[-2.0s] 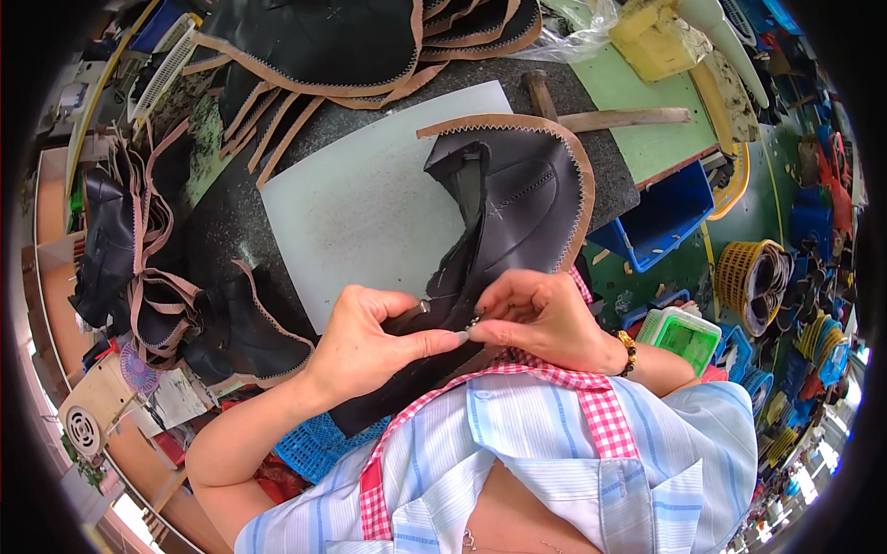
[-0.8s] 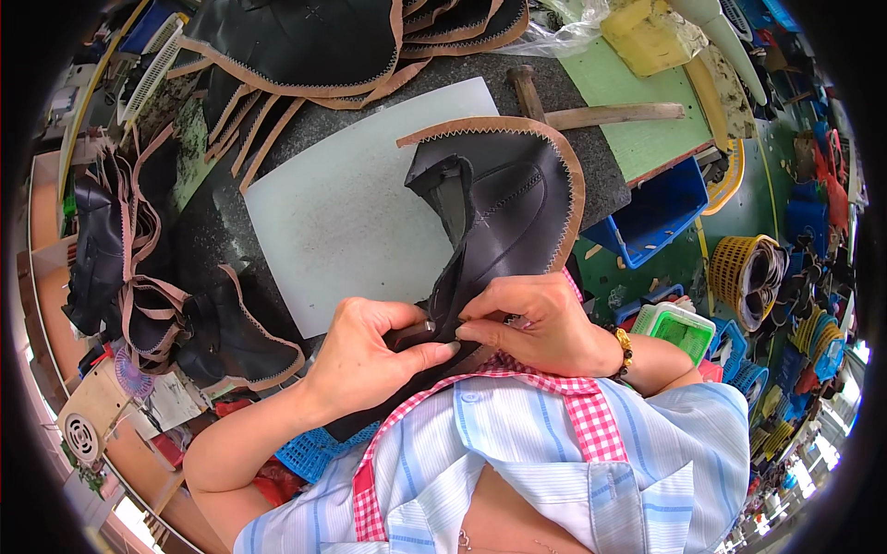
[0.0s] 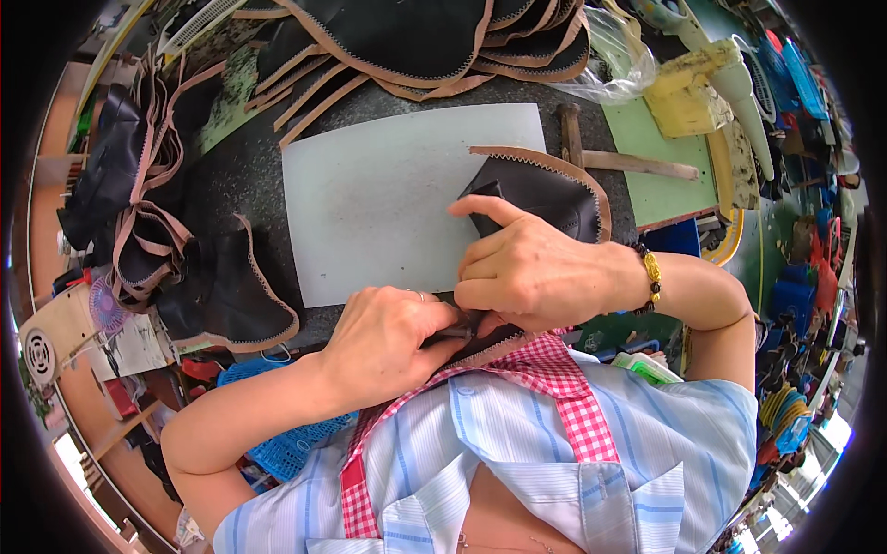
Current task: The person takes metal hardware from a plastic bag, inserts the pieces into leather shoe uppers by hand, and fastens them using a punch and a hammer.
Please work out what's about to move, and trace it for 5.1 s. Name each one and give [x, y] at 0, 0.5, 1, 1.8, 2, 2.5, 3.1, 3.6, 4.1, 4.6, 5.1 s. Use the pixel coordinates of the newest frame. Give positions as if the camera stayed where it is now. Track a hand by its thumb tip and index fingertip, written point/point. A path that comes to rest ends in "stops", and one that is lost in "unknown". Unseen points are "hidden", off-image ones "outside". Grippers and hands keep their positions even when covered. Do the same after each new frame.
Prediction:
black leather shoe upper with tan trim: [534, 208] [387, 216] [405, 215] [401, 224] [401, 219] [423, 221] [432, 225] [400, 213] [395, 216] [390, 211] [388, 210]
hammer with wooden handle: [607, 161] [607, 161] [607, 161] [607, 161] [607, 161] [603, 160] outside [511, 291] [505, 199] [488, 229] [464, 257]
left hand: [457, 341]/[455, 330] [399, 253]/[409, 225] [406, 281]/[425, 245] [396, 280]/[421, 243] [399, 280]/[419, 241] [397, 274]/[433, 240] [411, 279]/[442, 243] [410, 281]/[441, 247] [417, 282]/[439, 245] [405, 286]/[419, 254] [406, 287]/[417, 253]
right hand: [493, 319]/[489, 304] [540, 262]/[545, 203] [456, 239]/[476, 234] [437, 225]/[448, 207] [439, 224]/[452, 204] [610, 169]/[609, 145] [655, 63]/[631, 41] [503, 294]/[511, 279] [498, 229]/[506, 221] [492, 250]/[497, 235] [469, 263]/[467, 239]

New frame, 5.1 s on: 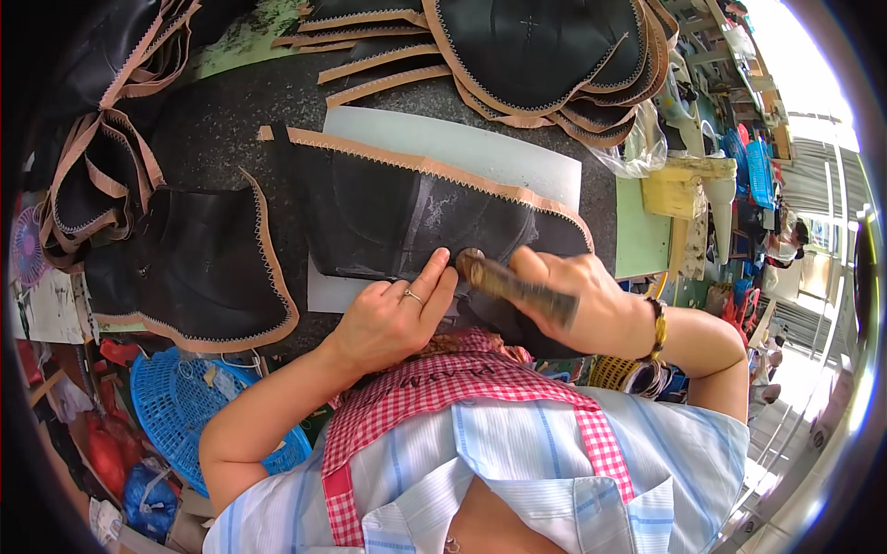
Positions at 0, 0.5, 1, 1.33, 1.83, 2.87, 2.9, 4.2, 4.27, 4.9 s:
black leather shoe upper with tan trim: [443, 219] [439, 218] [451, 231] [455, 233] [528, 293] [182, 202] stops
black leather shoe upper with tan trim: [527, 48] [527, 48] [527, 48] [527, 48] [527, 48] [535, 85] [534, 125] [465, 215] [458, 224] [463, 236]
hammer with wooden handle: [527, 288] [518, 276] [629, 205] [624, 212] [587, 116] [664, 241] [653, 259] [629, 255] [626, 259] [593, 249]
left hand: [419, 300]/[444, 268] [424, 301]/[440, 271] [439, 251]/[434, 232] [447, 316]/[456, 279] [314, 283]/[352, 232] [436, 156]/[469, 130] [436, 198]/[463, 178] [453, 271]/[484, 236] [463, 297]/[490, 258] [500, 184]/[495, 178]
right hand: [515, 292]/[517, 269] [521, 281]/[521, 261] [605, 203]/[612, 188] [613, 209]/[622, 192] [583, 113]/[584, 90] [610, 228]/[622, 215] [601, 251]/[611, 237] [587, 272]/[592, 248] [591, 276]/[595, 253] [564, 269]/[561, 249]

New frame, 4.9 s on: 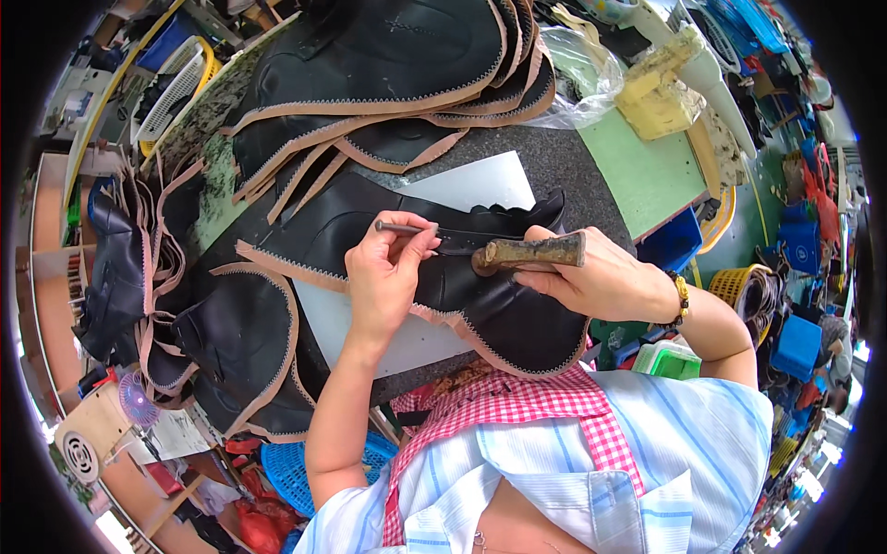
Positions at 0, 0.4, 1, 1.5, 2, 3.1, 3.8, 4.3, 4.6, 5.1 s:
hammer with wooden handle: [534, 253] [531, 246] [520, 224] [544, 203] [536, 233] [537, 232] [629, 196] [597, 188] stops
thin metal punch: [405, 230] [414, 230] [409, 225] [421, 235] [427, 225] [427, 227] [416, 222] [437, 201] [493, 145] [432, 378]
small metal hardware piece: hidden hidden hidden hidden hidden hidden hidden hidden [537, 152] [497, 346]
left hand: [432, 229]/[427, 225] [439, 231]/[436, 230] [436, 230]/[434, 228] [442, 231]/[437, 228] [456, 228]/[454, 229] [454, 231]/[450, 232] [436, 221]/[435, 219] [461, 207]/[479, 203] [542, 160]/[527, 142] [483, 347]/[478, 342]
right hand: [527, 280]/[521, 257] [532, 270]/[517, 246] [521, 257]/[533, 239] [532, 244]/[539, 225] [536, 264]/[552, 249] [537, 257]/[542, 243] [592, 198]/[598, 187] [552, 95]/[552, 91] [563, 151]/[559, 141] [521, 347]/[511, 337]

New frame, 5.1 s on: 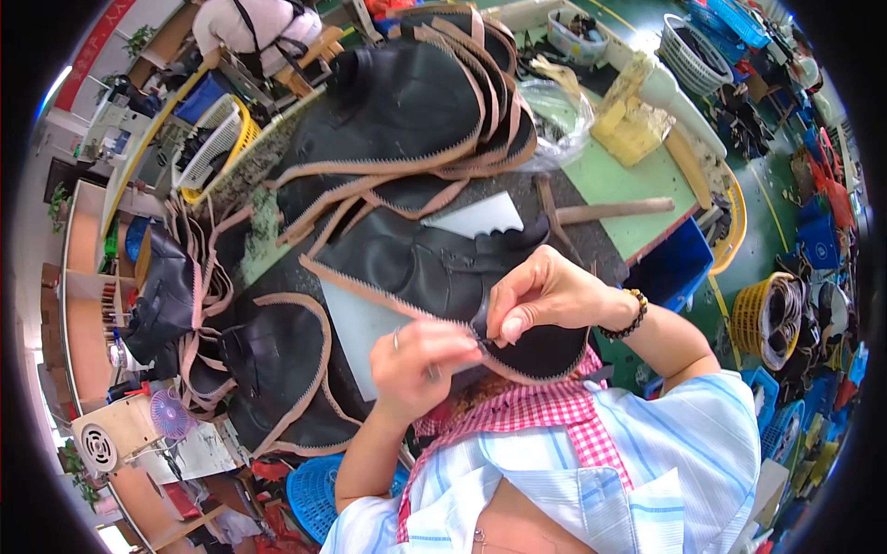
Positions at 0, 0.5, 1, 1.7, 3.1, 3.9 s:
black leather shoe upper with tan trim: [441, 277] [441, 277] [441, 277] [441, 277] [441, 277] [457, 288]
thin metal punch: [434, 371] [488, 449] [497, 448] [454, 420] [429, 339] hidden
small metal hardware piece: [486, 342] [491, 389] [502, 393] [498, 371] [498, 369] [496, 303]
left hand: [477, 347]/[470, 339] [478, 406]/[478, 409] [486, 414]/[493, 403] [490, 392]/[487, 381] [484, 367]/[482, 348] [451, 276]/[438, 231]
right hand: [505, 340]/[499, 336] [519, 393]/[510, 377] [521, 391]/[512, 378] [509, 359]/[500, 362] [510, 366]/[504, 353] [505, 304]/[500, 298]

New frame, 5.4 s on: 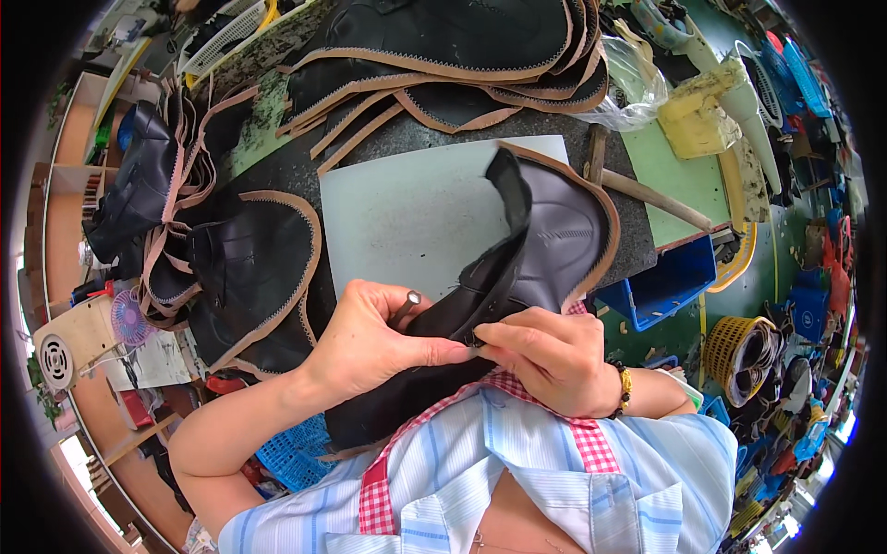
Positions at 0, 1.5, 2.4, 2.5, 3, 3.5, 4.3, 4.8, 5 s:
black leather shoe upper with tan trim: [499, 284] [519, 269] [523, 260] [526, 260] [585, 190] [415, 258] [453, 247] stops
hammer with wooden handle: [628, 187] [628, 187] [628, 187] [628, 187] [621, 182] [615, 178] [543, 281] [540, 289] [529, 259]
thin metal punch: [406, 309] [432, 344] [450, 335] [456, 336] [482, 340] hidden hidden hidden hidden
left hand: [466, 353]/[456, 336] [490, 360]/[473, 345] [488, 349]/[470, 347] [493, 348]/[477, 343] [482, 330]/[486, 308] [439, 304]/[454, 278] [443, 305]/[471, 273] stops
right hand: [491, 352]/[488, 332] [506, 346]/[517, 322] [508, 329]/[512, 314] [511, 331]/[518, 308] [544, 300]/[542, 280] [621, 170]/[624, 156] [555, 307]/[557, 293] [542, 312]/[556, 300] [536, 285]/[559, 276]

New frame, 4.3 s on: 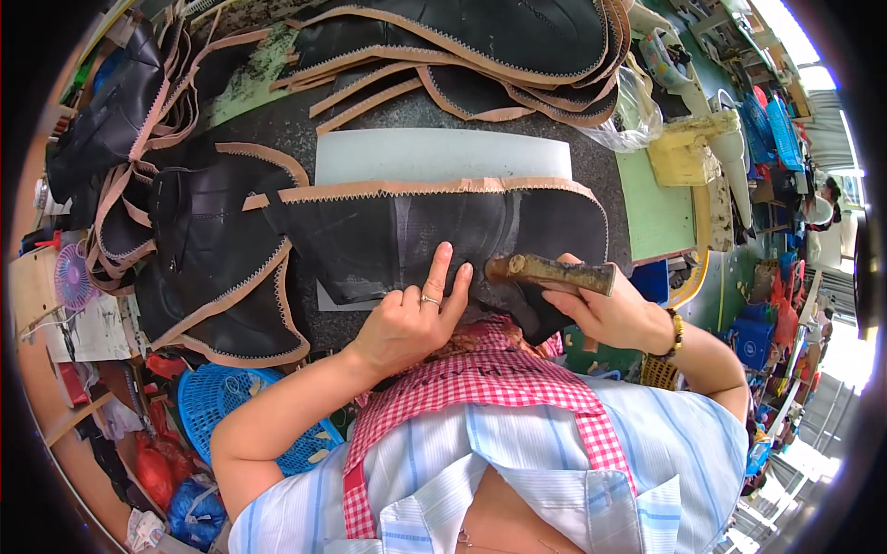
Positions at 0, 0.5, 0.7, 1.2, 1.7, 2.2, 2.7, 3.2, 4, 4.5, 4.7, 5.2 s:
black leather shoe upper with tan trim: [443, 235] [438, 243] [440, 240] [436, 240] [438, 237] [430, 237] [426, 238] [421, 237] [370, 275] [216, 274] [211, 268] [184, 301]
hammer with wooden handle: [552, 274] [544, 283] [539, 252] [533, 294] [504, 272] [504, 261] [482, 231] [468, 222] [557, 156] [544, 198] [537, 199] [518, 202]
small metal hardware piece: hidden hidden hidden hidden hidden hidden hidden hidden hidden hidden [166, 278] [158, 295]
left hand: [427, 295]/[461, 263] [429, 298]/[460, 265] [427, 298]/[458, 265] [425, 300]/[455, 270] [413, 308]/[433, 276] [413, 314]/[431, 278] [421, 310]/[430, 279] [428, 304]/[430, 282] [447, 309]/[450, 272] [171, 282]/[151, 258] [241, 338]/[212, 286] [276, 353]/[213, 309]
right hand: [551, 303]/[552, 290] [536, 307]/[548, 297] [534, 279]/[553, 274] [547, 308]/[557, 286] [534, 280]/[531, 256] [517, 282]/[515, 262] [496, 255]/[518, 250] [487, 250]/[504, 232] [553, 197]/[557, 192] [545, 201]/[551, 183] [541, 205]/[541, 179] [249, 308]/[249, 270]

